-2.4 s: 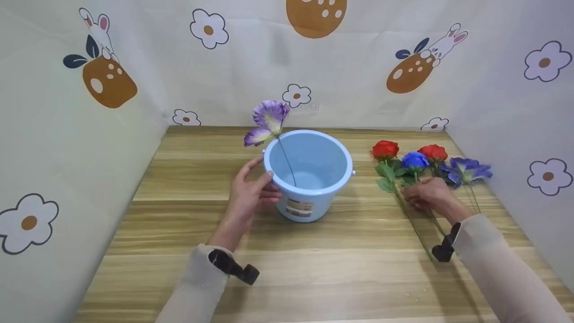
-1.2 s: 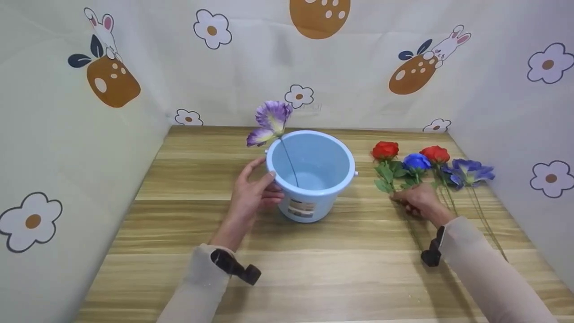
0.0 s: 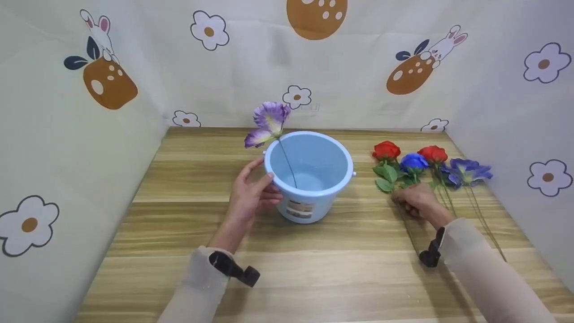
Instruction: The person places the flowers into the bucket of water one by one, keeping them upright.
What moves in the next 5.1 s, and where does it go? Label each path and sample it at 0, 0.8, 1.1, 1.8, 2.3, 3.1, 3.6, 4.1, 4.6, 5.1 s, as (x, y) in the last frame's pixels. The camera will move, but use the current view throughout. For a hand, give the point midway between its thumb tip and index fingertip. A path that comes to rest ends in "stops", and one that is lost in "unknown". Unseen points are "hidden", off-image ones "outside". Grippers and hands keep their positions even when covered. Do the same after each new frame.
red rose with leafy stem: (387, 156) (387, 157) (383, 158) (378, 158) (377, 156) (375, 151) (374, 145) (376, 141) (377, 138) (379, 135)
right hand: (394, 202) (383, 201) (380, 200) (378, 200) (376, 200) (376, 196) (373, 192) (372, 188) (372, 185) (371, 181)

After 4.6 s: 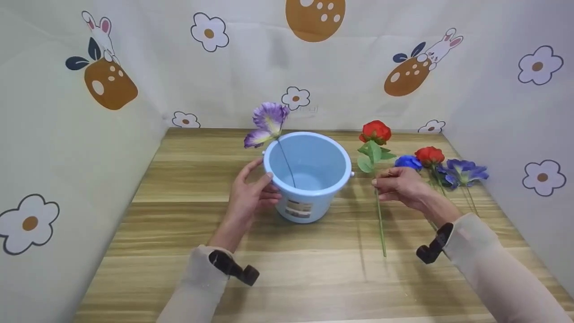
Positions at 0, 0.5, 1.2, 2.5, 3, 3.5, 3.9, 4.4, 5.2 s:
red rose with leafy stem: (375, 138) (377, 135) (380, 132) (382, 127) (383, 125) (386, 125) (388, 123) (393, 120) (399, 119)
right hand: (370, 185) (369, 181) (366, 176) (362, 168) (360, 164) (359, 161) (359, 157) (356, 150) (355, 145)

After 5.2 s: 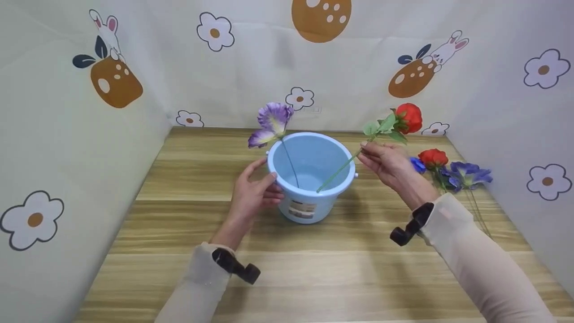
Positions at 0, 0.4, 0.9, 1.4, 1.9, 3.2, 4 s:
red rose with leafy stem: (404, 121) (407, 117) (401, 106) (393, 97) (386, 94) (366, 84) (347, 81)
right hand: (359, 146) (357, 143) (352, 143) (344, 143) (340, 142) (327, 144) (317, 149)

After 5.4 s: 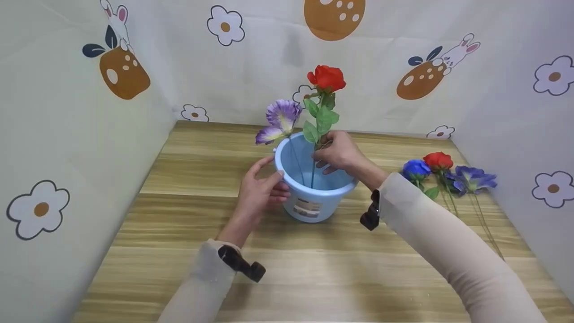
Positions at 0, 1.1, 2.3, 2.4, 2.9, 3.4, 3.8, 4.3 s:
red rose with leafy stem: (326, 84) (313, 90) (311, 94) stops
right hand: (312, 156) (307, 159) (309, 156) (311, 155) (319, 147) (327, 144) (336, 143) (351, 143)

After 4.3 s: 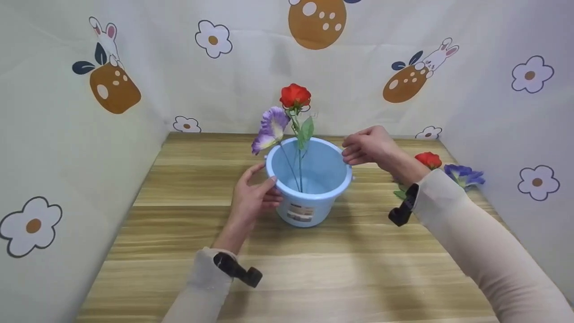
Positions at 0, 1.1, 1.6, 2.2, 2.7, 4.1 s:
right hand: (340, 147) (376, 157) (396, 161) (414, 170) (422, 182) (411, 208)

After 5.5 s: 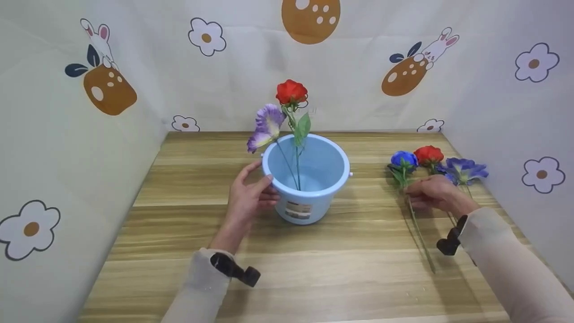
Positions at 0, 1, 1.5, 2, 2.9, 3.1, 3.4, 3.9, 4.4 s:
blue rose with leafy stem: (404, 161) (398, 155) (397, 151) (394, 145) (392, 137) (390, 133) (387, 131) (382, 125) (377, 121)
right hand: (400, 194) (394, 185) (390, 178) (385, 171) (378, 158) (376, 156) (372, 152) (365, 146) (357, 140)

